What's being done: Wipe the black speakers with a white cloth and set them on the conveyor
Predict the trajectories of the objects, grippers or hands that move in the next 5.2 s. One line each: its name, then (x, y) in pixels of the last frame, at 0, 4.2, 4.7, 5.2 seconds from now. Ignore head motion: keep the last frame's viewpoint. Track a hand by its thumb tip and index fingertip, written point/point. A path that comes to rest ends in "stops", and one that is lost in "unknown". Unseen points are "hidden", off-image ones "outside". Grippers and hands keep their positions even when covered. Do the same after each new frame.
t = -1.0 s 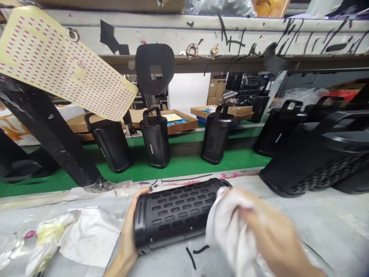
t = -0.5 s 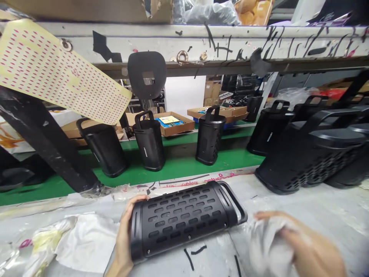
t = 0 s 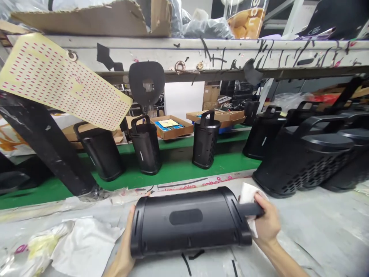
black speaker with handle: (187, 222) (196, 218) (186, 238) (202, 234)
white wiping cloth: (250, 202) (243, 200) (271, 207) (252, 187)
right hand: (246, 200)/(245, 198) (229, 193)/(230, 192) (274, 202)/(269, 208) (247, 177)/(241, 183)

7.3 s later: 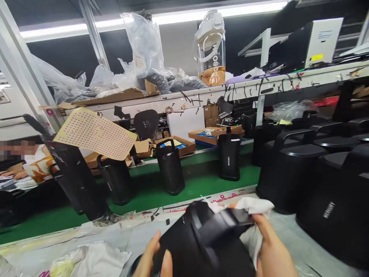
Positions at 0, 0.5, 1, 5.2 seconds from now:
black speaker with handle: hidden hidden (230, 204) (170, 172)
black speaker with handle: (171, 168) (171, 168) (171, 168) (197, 233)
white wiping cloth: hidden hidden (267, 169) (249, 210)

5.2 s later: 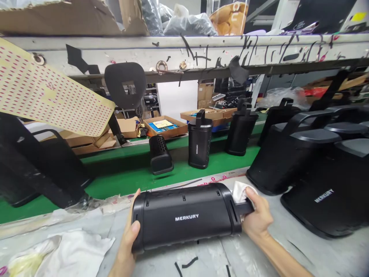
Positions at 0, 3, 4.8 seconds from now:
black speaker with handle: (187, 217) (193, 215) (178, 226)
white wiping cloth: (242, 193) (246, 193) (250, 220)
left hand: (135, 213)/(135, 196) (132, 210)/(150, 201) (118, 229)/(125, 201)
right hand: (247, 193)/(239, 202) (241, 195)/(241, 199) (239, 218)/(228, 204)

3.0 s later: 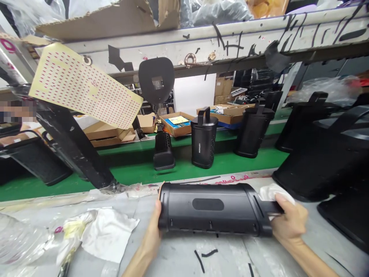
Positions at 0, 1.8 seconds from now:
black speaker with handle: (213, 209) (199, 217)
white wiping cloth: (275, 195) (280, 223)
left hand: (156, 196)/(170, 192) (146, 211)/(147, 189)
right hand: (268, 196)/(268, 200) (267, 218)/(252, 203)

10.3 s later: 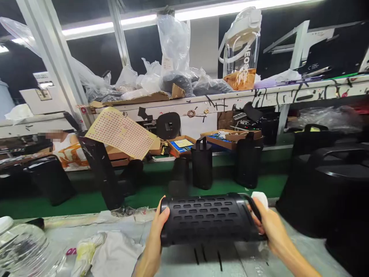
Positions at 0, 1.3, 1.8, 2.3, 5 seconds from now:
black speaker with handle: (209, 219) (198, 229) (204, 228) (204, 233) (201, 224)
white wiping cloth: hidden (229, 223) (204, 240) (276, 230) (221, 217)
left hand: (167, 203)/(166, 194) (159, 218)/(165, 208) (160, 218)/(164, 208) (159, 224)/(165, 209) (160, 216)/(168, 213)

